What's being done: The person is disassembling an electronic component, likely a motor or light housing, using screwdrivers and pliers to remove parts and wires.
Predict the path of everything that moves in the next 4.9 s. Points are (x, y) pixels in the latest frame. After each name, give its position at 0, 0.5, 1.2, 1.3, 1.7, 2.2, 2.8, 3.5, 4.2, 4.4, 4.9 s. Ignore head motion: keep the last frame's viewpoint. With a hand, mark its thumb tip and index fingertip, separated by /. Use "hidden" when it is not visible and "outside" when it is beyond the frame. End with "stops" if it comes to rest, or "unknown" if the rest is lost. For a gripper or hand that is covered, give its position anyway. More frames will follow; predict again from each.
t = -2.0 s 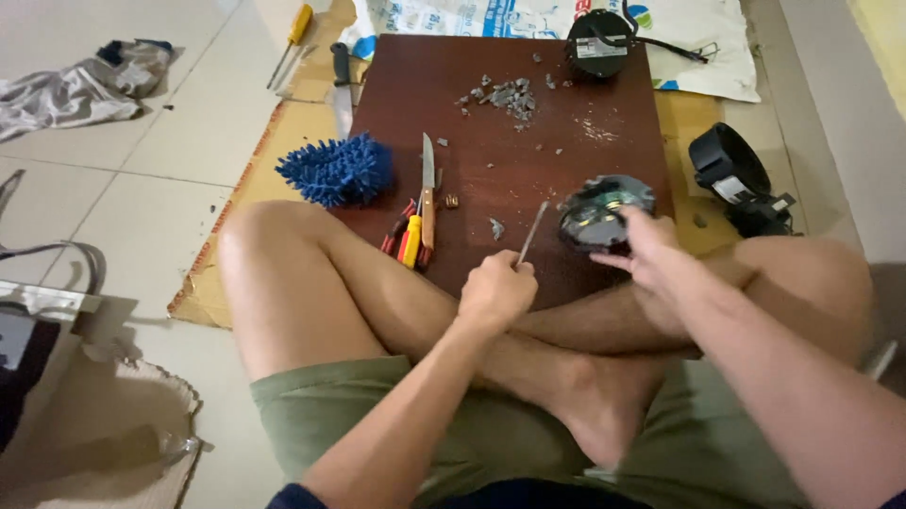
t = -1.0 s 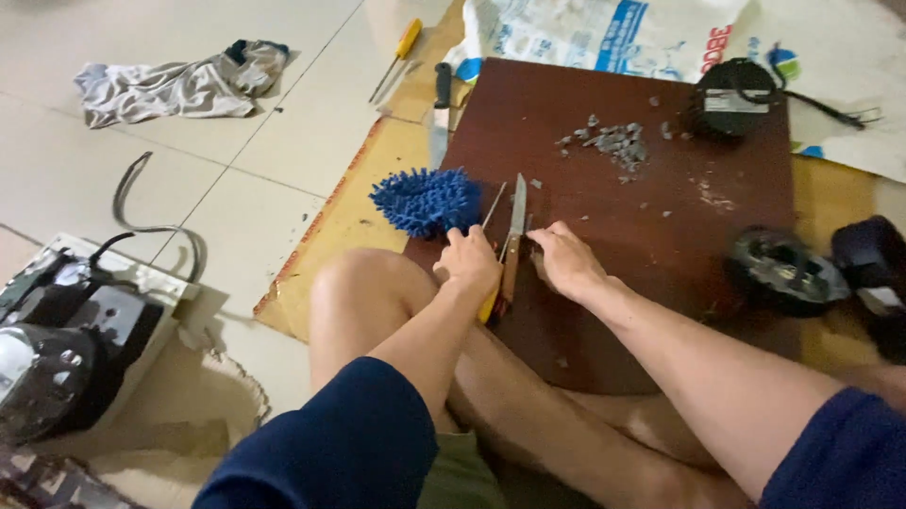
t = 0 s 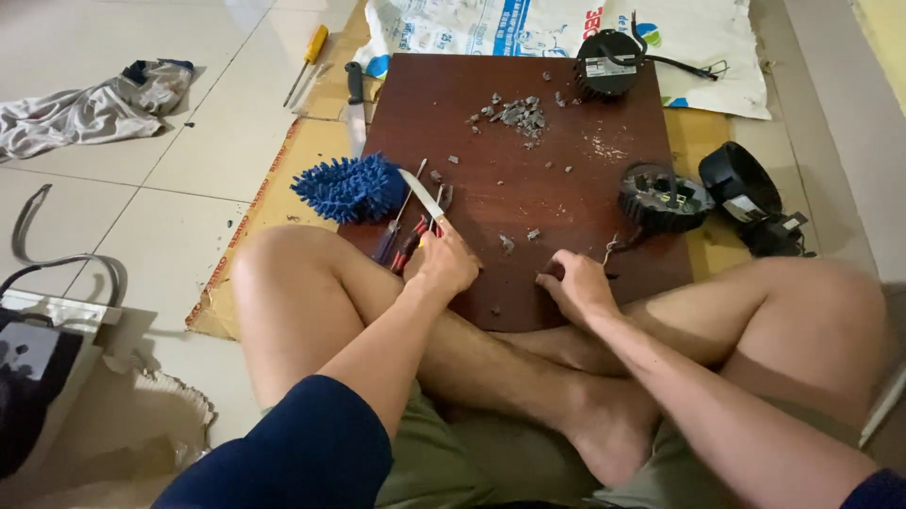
dark-handled screwdriver: (395, 222) (395, 222) (395, 222) (395, 222) (395, 222) (395, 222) (395, 222) (417, 180) (391, 213) stops
wooden-handled knife: (437, 215) (442, 225) (522, 297) (522, 312) (540, 316) (500, 282) (418, 200) (402, 195) (399, 216) stops
red and black pliers: (422, 226) (422, 226) (422, 226) (422, 226) (422, 226) (422, 226) (422, 226) (422, 226) (457, 228) (481, 232) (533, 272)
small copper wire coil: (551, 273) (551, 275) (575, 260) (575, 258) (571, 260) (576, 262) (568, 268) (573, 265) (572, 266) (576, 257) (580, 250)
left hand: (475, 253)/(443, 219) (472, 256)/(454, 244) (539, 289)/(539, 297) (533, 313)/(541, 305) (544, 314)/(549, 341) (513, 264)/(514, 275) (432, 222)/(427, 217) (422, 220)/(405, 216) (451, 221)/(422, 231) (457, 247)/(447, 236) (488, 281)/(493, 257)
right hand: (538, 277)/(546, 269) (537, 283)/(550, 270) (583, 259)/(583, 248) (583, 259)/(583, 247) (576, 259)/(577, 249) (581, 261)/(580, 250) (570, 268)/(572, 257) (573, 269)/(578, 258) (573, 268)/(576, 257) (580, 262)/(582, 248) (579, 259)/(585, 246)

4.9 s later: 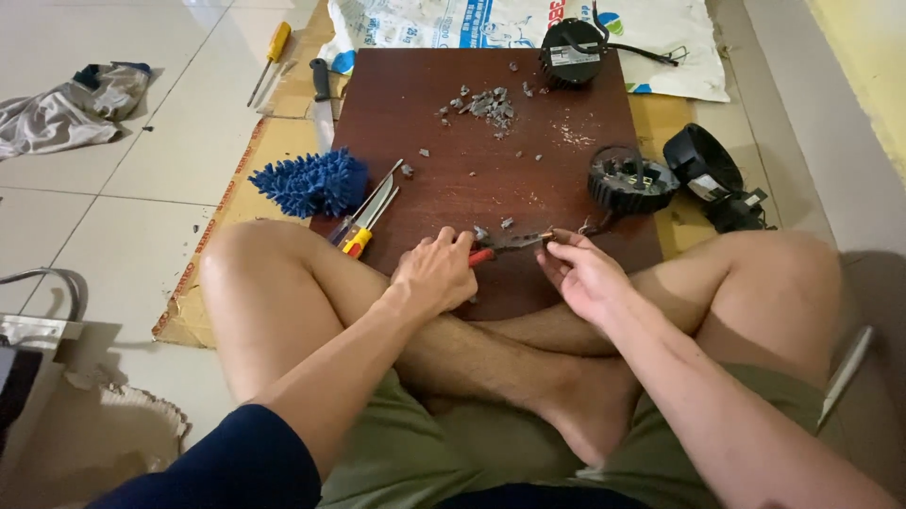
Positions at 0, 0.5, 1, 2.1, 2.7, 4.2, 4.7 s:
red and black pliers: (490, 253) (488, 256) (465, 257) (482, 261) (487, 254) (504, 226) (501, 234)
small copper wire coil: (548, 236) (545, 249) (529, 252) (530, 257) (545, 250) (502, 183) (501, 190)
left hand: (459, 273)/(464, 248) (463, 266)/(469, 243) (470, 280)/(473, 230) (477, 279)/(478, 242) (478, 275)/(475, 249) (545, 247)/(522, 243) (528, 262)/(521, 254)
right hand: (550, 245)/(555, 233) (549, 236)/(554, 241) (527, 239)/(536, 241) (520, 241)/(527, 254) (550, 226)/(530, 249) (486, 322)/(490, 268) (482, 319)/(496, 272)

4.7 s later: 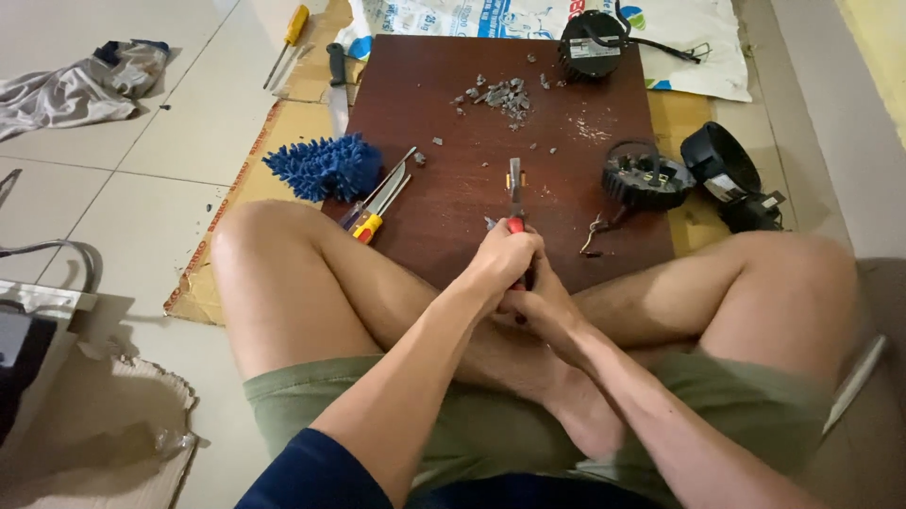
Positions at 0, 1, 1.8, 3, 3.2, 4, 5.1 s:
red and black pliers: (517, 219) (488, 228) (507, 213) (497, 244) (473, 241) (464, 240) (464, 240)
small copper wire coil: (515, 180) (472, 190) (503, 181) hidden hidden (537, 256) (532, 256)
left hand: (539, 253)/(532, 245) (529, 253)/(501, 246) (518, 252)/(509, 244) (474, 255)/(484, 226) (455, 250)/(454, 231) (534, 263)/(534, 255) (534, 259)/(532, 259)
right hand: (490, 307)/(506, 262) (484, 303)/(485, 266) (485, 274)/(483, 251) (561, 252)/(553, 234) (563, 244)/(561, 232) (546, 256)/(543, 244) (535, 256)/(534, 251)

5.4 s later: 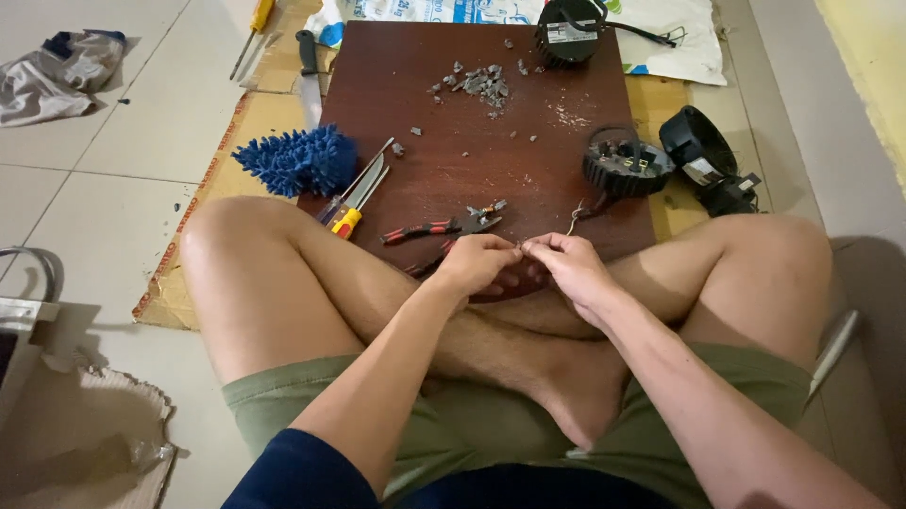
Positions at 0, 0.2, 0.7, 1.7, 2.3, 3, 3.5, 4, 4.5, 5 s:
left hand: (525, 254)/(518, 251) (529, 260)/(520, 258) (523, 250)/(518, 230) (510, 256)/(511, 247) (516, 255)/(513, 247) (503, 266)/(505, 263) (501, 251)/(504, 251) (507, 257)/(503, 248) (503, 253)/(505, 244) (503, 268)/(504, 258)
right hand: (525, 245)/(522, 248) (528, 248)/(523, 251) (532, 243)/(528, 247) (527, 247)/(522, 254) (519, 250)/(517, 249) (506, 258)/(504, 258) (511, 257)/(510, 252) (511, 254)/(511, 248) (515, 252)/(511, 256) (515, 250)/(508, 261)

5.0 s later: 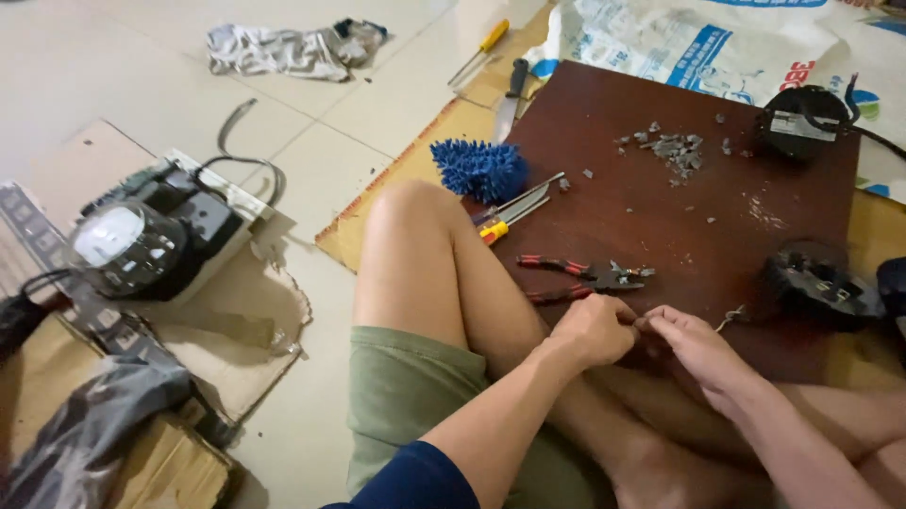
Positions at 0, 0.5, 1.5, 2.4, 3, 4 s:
left hand: (633, 333)/(636, 324) (630, 334)/(633, 325) (648, 330)/(633, 332) (644, 344)/(648, 344) (638, 319)/(626, 330) (629, 308)/(624, 315)
right hand: (649, 322)/(637, 330) (647, 324)/(632, 327) (641, 341)/(628, 331) (653, 337)/(642, 336) (660, 340)/(649, 328) (640, 335)/(638, 330)

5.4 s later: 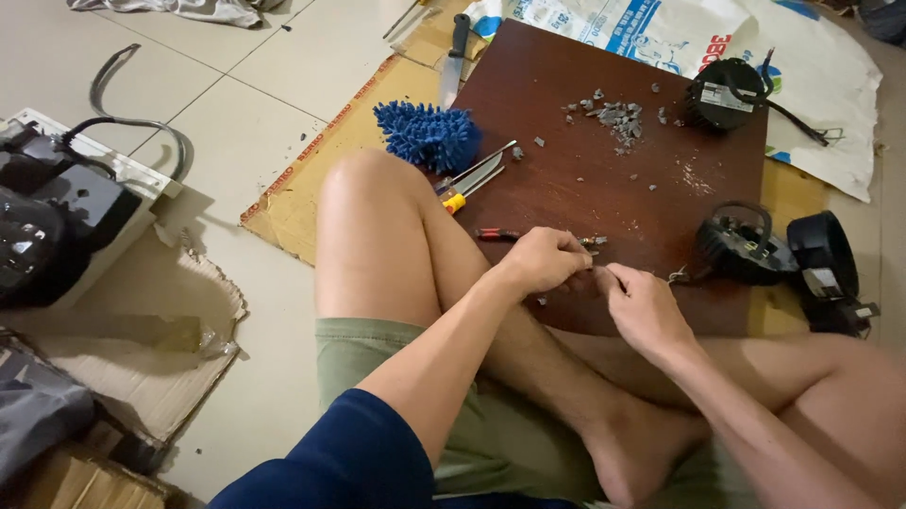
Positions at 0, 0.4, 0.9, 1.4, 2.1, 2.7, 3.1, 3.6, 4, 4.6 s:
small copper wire coil: (592, 263) (590, 263) (586, 253) (562, 229) (596, 259) (581, 243) (598, 258) (583, 250) (578, 251) (602, 276)
left hand: (586, 262)/(588, 264) (587, 259)/(588, 262) (578, 245)/(580, 256) (554, 218)/(560, 225) (592, 259)/(587, 256) (577, 238)/(579, 243) (593, 259)/(593, 266) (582, 253)/(579, 246) (589, 254)/(585, 250) (601, 273)/(600, 266)
right hand: (603, 277)/(599, 295) (620, 276)/(618, 297) (713, 277)/(694, 308) (819, 257)/(790, 281) (596, 270)/(593, 283) (773, 275)/(742, 291) (666, 278)/(731, 211) (682, 278)/(686, 279) (593, 263)/(637, 224) (609, 283)/(597, 284)

